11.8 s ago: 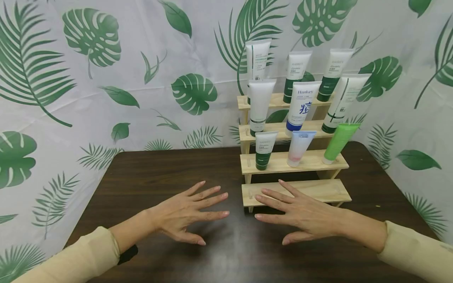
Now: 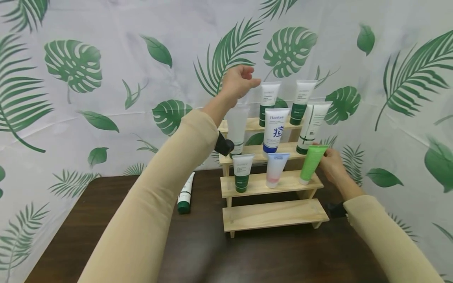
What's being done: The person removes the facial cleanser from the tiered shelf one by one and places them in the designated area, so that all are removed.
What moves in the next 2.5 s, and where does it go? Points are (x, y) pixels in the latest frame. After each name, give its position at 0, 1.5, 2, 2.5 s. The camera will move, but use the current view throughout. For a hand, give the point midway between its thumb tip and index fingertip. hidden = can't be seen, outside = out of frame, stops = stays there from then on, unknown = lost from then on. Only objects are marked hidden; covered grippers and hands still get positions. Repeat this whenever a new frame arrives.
white and dark green cleanser tube: (268, 102) (269, 103) (269, 98) (261, 74)
left hand: (260, 76) (267, 90) (267, 85) (255, 58)

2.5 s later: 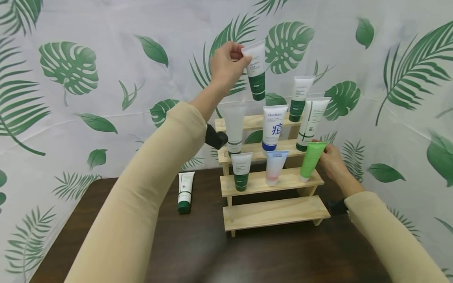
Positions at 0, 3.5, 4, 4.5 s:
white and dark green cleanser tube: (256, 71) (165, 190) stops
left hand: (250, 55) (164, 175) stops

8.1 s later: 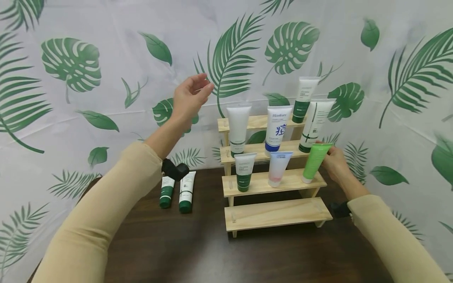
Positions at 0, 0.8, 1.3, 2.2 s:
left hand: (213, 81) (292, 70) (299, 76) (304, 81)

